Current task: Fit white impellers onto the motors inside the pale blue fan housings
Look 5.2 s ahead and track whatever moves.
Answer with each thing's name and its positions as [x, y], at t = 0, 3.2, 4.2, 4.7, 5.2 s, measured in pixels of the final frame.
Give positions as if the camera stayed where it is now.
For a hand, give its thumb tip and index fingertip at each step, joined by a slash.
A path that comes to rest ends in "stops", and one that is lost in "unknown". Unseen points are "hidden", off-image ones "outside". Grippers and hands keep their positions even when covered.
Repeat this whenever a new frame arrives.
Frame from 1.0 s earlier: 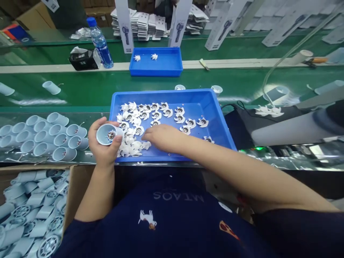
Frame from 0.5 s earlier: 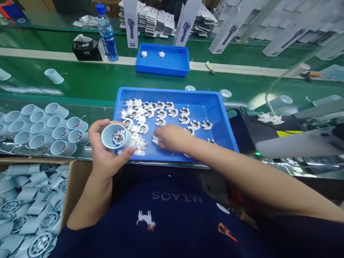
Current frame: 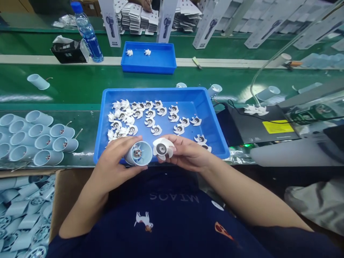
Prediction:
pale blue fan housing with motor: [140, 153] [115, 113] [200, 183] [162, 151] [141, 140]
white dispenser bottle with green lid: [301, 152] hidden hidden hidden outside
left hand: [145, 164]/[142, 139] [121, 132]/[114, 100] [223, 203]/[205, 176] [173, 161]/[168, 133] [153, 141]/[144, 130]

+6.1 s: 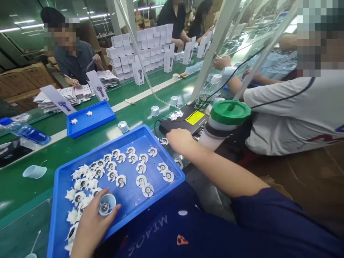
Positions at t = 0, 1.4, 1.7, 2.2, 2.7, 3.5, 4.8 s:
pale blue fan housing with motor: [107, 205] [108, 202] [120, 200] [106, 199] [104, 202] [110, 201] [112, 202]
white impeller: hidden [151, 157] [152, 164] [147, 160] [126, 140] [96, 111] [96, 111]
left hand: [116, 201]/[109, 190] [113, 207]/[104, 190] [122, 208]/[116, 183] [112, 201]/[103, 186] [109, 204]/[102, 190] [114, 203]/[108, 189] [115, 203]/[110, 192]
right hand: [163, 143]/[166, 139] [153, 161]/[144, 154] [155, 167]/[146, 160] [144, 168]/[141, 163] [95, 126]/[99, 115] [162, 142]/[161, 145] [219, 107]/[205, 105]

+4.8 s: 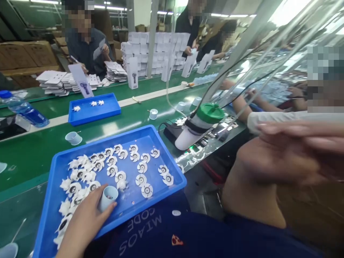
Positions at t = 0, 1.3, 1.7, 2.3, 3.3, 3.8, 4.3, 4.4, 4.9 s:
pair of white impellers: hidden hidden [213, 123] [230, 173] [216, 186] [164, 162] [92, 102] hidden hidden

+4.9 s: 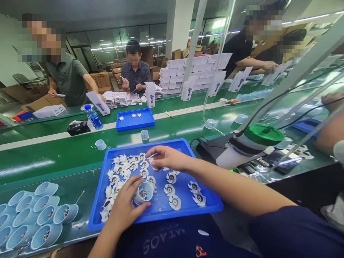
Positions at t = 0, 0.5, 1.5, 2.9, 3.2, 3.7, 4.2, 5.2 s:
pale blue fan housing with motor: [144, 193] [155, 194] [147, 198] [153, 203] [151, 198] [145, 194] [142, 192] [139, 198]
white impeller: [154, 162] [151, 164] [161, 173] [156, 180] [154, 177] [153, 176] [162, 169] [161, 182]
left hand: [145, 200]/[144, 182] [160, 208]/[155, 180] [154, 209]/[148, 181] [153, 210]/[156, 192] [152, 204]/[152, 183] [150, 201]/[149, 183] [141, 202]/[144, 183] [152, 183]/[155, 190]
right hand: [148, 165]/[147, 156] [155, 167]/[147, 157] [165, 173]/[157, 170] [157, 185]/[154, 180] [154, 182]/[153, 176] [153, 180]/[151, 175] [164, 169]/[159, 168] [165, 184]/[159, 179]

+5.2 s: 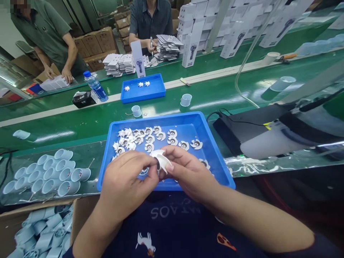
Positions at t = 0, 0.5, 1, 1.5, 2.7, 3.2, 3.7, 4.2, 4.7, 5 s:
pale blue fan housing with motor: [143, 172] [143, 172] [143, 172] [143, 172] [143, 172] [141, 158] [149, 161] [146, 163] [146, 162] [131, 151]
white impeller: [161, 161] [157, 158] [158, 157] [161, 158] [158, 158] [160, 153] [155, 162] [168, 148] [146, 162] [123, 151]
left hand: [151, 161]/[154, 169] [146, 159]/[152, 165] [149, 158]/[155, 161] [153, 163]/[157, 167] [126, 165]/[127, 157] [141, 164]/[140, 148] [149, 167]/[150, 149] [145, 165]/[143, 145] [152, 161]/[146, 146] [130, 152]/[118, 138]
right hand: [165, 165]/[160, 157] [158, 161]/[157, 155] [160, 163]/[159, 154] [161, 164]/[160, 156] [162, 162]/[158, 152] [163, 155]/[158, 150] [162, 162]/[152, 160] [174, 147]/[162, 145] [152, 161]/[146, 158] [154, 155]/[147, 150]

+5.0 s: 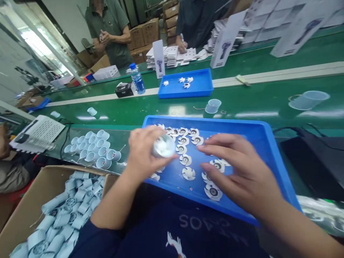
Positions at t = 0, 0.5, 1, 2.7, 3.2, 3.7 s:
pale blue fan housing with motor: [163, 146] [128, 119] [125, 132] [103, 113] stops
pale blue fan housing with motor: [213, 106] [213, 106] [213, 106] [213, 106] [187, 118] [156, 133]
left hand: [169, 148]/[160, 131] [128, 122]/[126, 118] [127, 144]/[124, 132] unknown
right hand: [201, 160]/[193, 152] [202, 177]/[192, 177] [193, 188]/[186, 188] outside unknown

